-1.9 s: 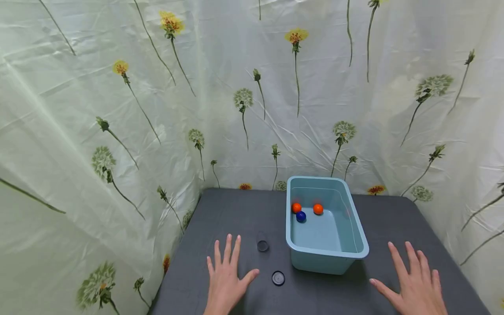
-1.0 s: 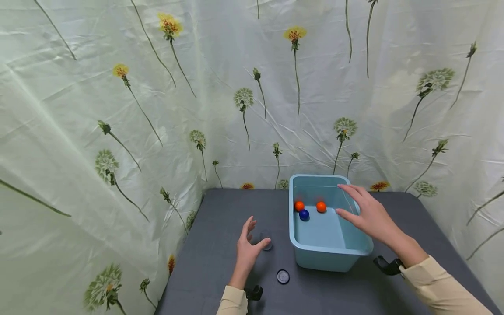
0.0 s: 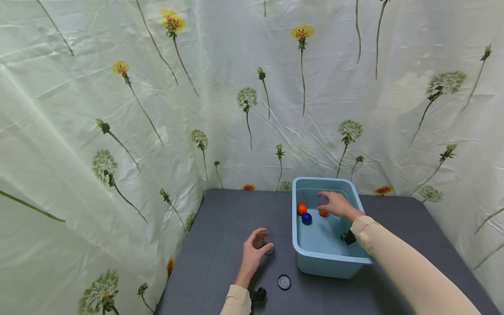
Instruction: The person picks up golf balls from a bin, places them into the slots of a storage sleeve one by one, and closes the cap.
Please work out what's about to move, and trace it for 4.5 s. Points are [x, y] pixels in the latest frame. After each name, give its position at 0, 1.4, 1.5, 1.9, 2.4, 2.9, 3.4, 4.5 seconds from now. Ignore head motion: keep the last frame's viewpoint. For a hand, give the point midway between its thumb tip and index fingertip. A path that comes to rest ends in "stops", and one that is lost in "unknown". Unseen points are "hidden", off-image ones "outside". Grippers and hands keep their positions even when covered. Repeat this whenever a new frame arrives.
clear plastic storage sleeve: [268, 243] [265, 243] [264, 243] [264, 239] [268, 237] [271, 236] [276, 237] [278, 241]
orange golf ball: [324, 212] [320, 216] [320, 216] [321, 213] [323, 210] [316, 214] [305, 225] [298, 234]
left hand: [267, 238] [268, 243] [269, 244] [270, 242] [271, 239] [273, 237] [277, 240] [279, 244]
right hand: [317, 202] [321, 218] [321, 219] [321, 216] [321, 213] [313, 217] [301, 227] [294, 236]

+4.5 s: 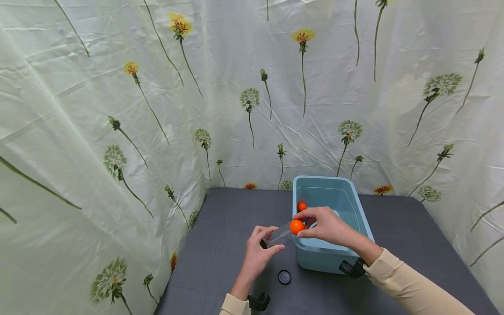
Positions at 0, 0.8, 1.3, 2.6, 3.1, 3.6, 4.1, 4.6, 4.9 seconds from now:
orange golf ball: [297, 227] [265, 243] [263, 242] [260, 239] [261, 240] [263, 241] [264, 242] stops
right hand: [293, 231] [297, 223] [301, 206] [308, 219] [308, 223] [310, 221] [313, 218] [310, 213] [306, 217]

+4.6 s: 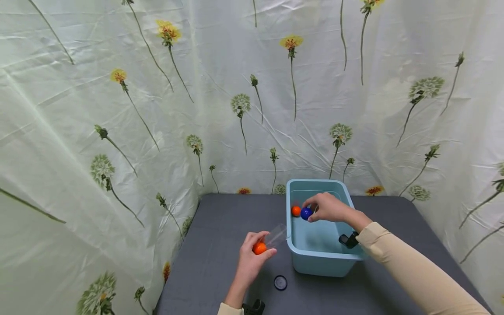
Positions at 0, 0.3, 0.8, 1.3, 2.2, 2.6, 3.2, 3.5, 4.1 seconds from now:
blue golf ball: [307, 214] [302, 217] [294, 227] [292, 231] [272, 246] [269, 244] [264, 243] [262, 241] [260, 240]
right hand: [303, 216] [299, 221] [292, 231] [288, 234] [289, 233] [293, 221] [293, 205] [294, 205] [296, 212]

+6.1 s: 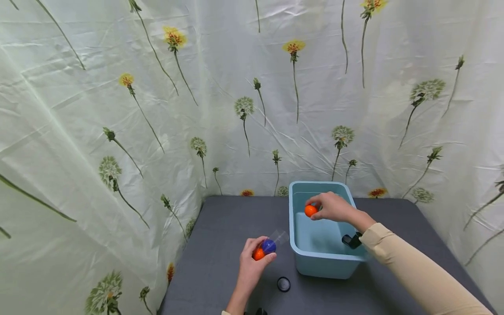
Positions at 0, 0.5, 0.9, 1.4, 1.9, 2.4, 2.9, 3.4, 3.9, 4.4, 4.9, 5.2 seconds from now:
clear plastic storage sleeve: [270, 245] [272, 246] [272, 249] [270, 253] [264, 253] [258, 254] [259, 257] [260, 262] [265, 269] [274, 277] [281, 287] [282, 287]
orange golf ball: [259, 254] [261, 255] [261, 258] [260, 261] [253, 261] [248, 264] [250, 266] [250, 270] [254, 276] [262, 282] [268, 289] [268, 291]
blue golf ball: [269, 246] [271, 248] [271, 250] [270, 253] [263, 253] [257, 255] [258, 258] [260, 262] [264, 270] [273, 277] [280, 287] [281, 287]
orange golf ball: [311, 210] [304, 219] [294, 233] [280, 246] [272, 246] [265, 247] [266, 250] [268, 255] [273, 263] [284, 273] [293, 284] [293, 287]
round black cap: [283, 284] [283, 284] [283, 284] [283, 284] [283, 284] [283, 284] [284, 284] [285, 289] [288, 278] [298, 276] [302, 284] [303, 285]
left hand: [270, 247] [272, 248] [273, 251] [271, 255] [264, 254] [258, 255] [259, 258] [260, 262] [265, 270] [274, 278] [281, 287] [283, 289]
right hand: [307, 215] [300, 223] [290, 237] [284, 243] [285, 263] [280, 285] [279, 288] [280, 293] [283, 282] [288, 278] [293, 288] [294, 289]

